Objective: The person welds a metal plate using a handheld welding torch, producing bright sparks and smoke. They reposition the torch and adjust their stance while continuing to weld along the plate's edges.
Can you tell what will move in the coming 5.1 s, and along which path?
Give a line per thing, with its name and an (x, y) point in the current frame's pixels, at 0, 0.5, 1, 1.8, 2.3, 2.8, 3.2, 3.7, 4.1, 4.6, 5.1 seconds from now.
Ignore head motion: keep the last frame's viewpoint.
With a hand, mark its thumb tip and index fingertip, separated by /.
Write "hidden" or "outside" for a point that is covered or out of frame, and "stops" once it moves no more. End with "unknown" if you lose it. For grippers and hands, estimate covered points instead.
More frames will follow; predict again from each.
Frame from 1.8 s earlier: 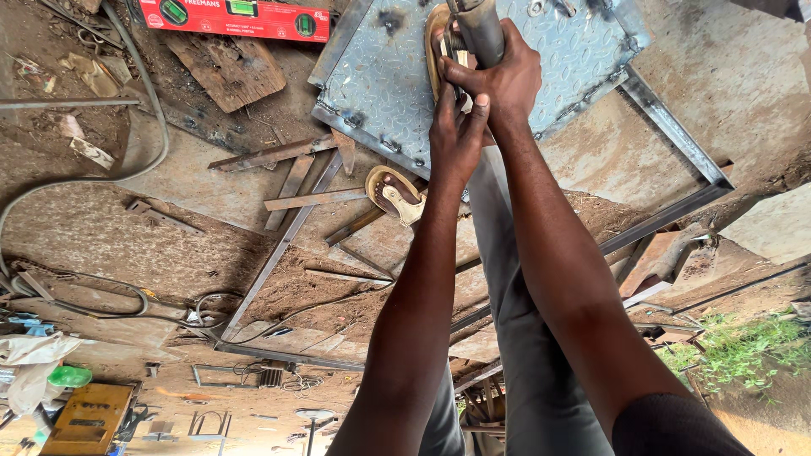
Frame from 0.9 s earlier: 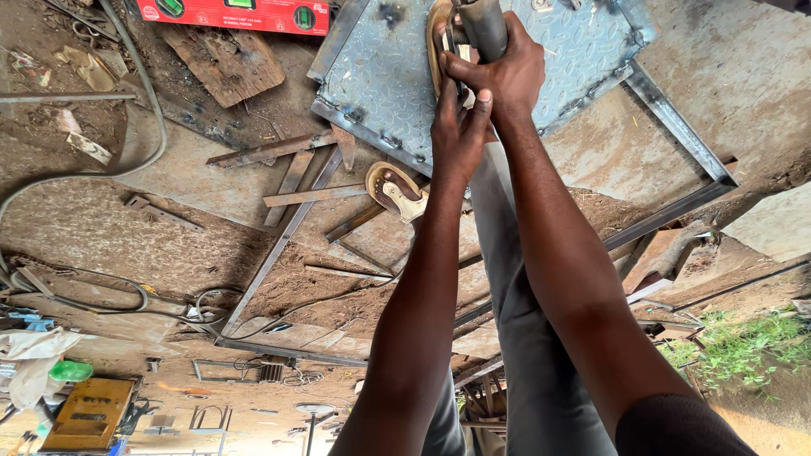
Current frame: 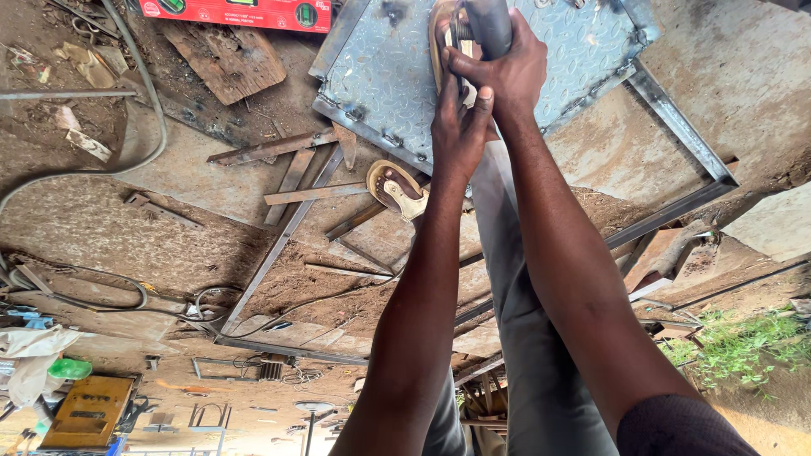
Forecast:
grey welding torch (electrode holder): (489, 19) (489, 19) (491, 13) (507, 2) (511, 4) (510, 7) (511, 9) (513, 9) (516, 10) (512, 56) (449, 198)
left hand: (488, 91)/(451, 59) (490, 90)/(450, 55) (492, 85)/(454, 51) (502, 75)/(460, 37) (504, 73)/(463, 37) (503, 76)/(463, 37) (503, 74)/(462, 37) (504, 74)/(463, 37) (505, 73)/(465, 35) (507, 158)/(470, 106) (446, 262)/(424, 227)
right hand: (447, 54)/(486, 22) (447, 54)/(485, 18) (451, 46)/(489, 15) (462, 25)/outside (466, 22)/outside (465, 26)/outside (463, 22)/outside (464, 25)/outside (468, 22)/(501, 2) (473, 95)/(506, 48) (454, 231)/(468, 194)

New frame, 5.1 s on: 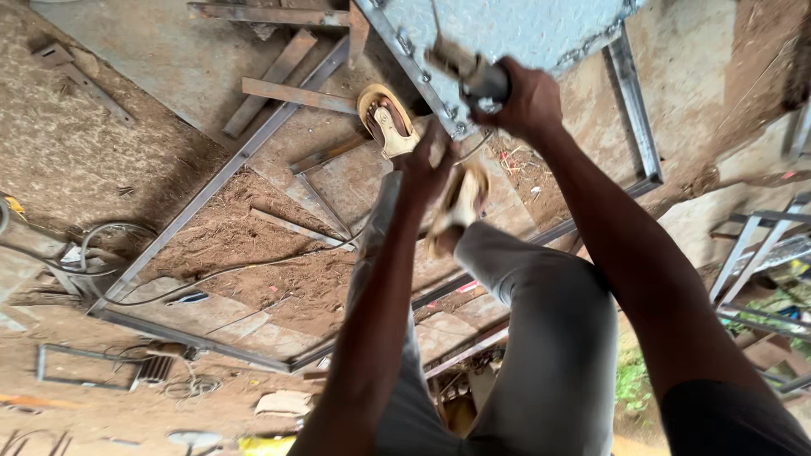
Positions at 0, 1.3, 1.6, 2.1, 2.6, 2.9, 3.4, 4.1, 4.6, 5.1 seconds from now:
grey welding torch (electrode holder): (474, 73) (451, 18) (448, 11) (447, 9) (447, 6) (448, 7) (450, 5) stops
left hand: (458, 147)/(434, 118) (496, 96)/(443, 83) (519, 96)/(469, 84) (517, 92)/(469, 80) (516, 94)/(468, 82) (515, 94)/(469, 82) stops
right hand: (471, 114)/(493, 73) (435, 60)/(456, 19) (435, 52)/(456, 16) (434, 51)/(456, 15) (432, 49)/(454, 12) (433, 49)/(455, 14) (432, 45)/(456, 10) (428, 43)/(454, 16) (430, 42)/(453, 11) (428, 42)/(453, 9)

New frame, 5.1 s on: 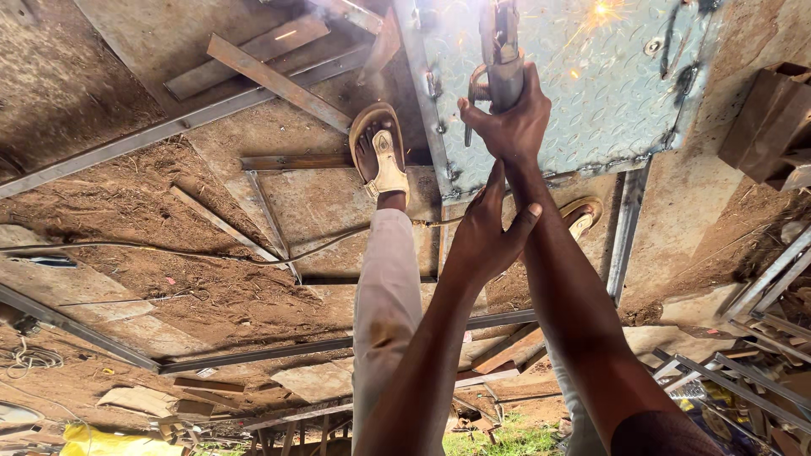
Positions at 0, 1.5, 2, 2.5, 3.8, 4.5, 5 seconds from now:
grey welding torch (electrode holder): (503, 61) (499, 57) (497, 57) (497, 55) (492, 53) stops
right hand: (462, 98)/(505, 75) (458, 96)/(497, 76) (458, 96)/(498, 71) (458, 94)/(497, 70) (453, 92)/(493, 68) stops

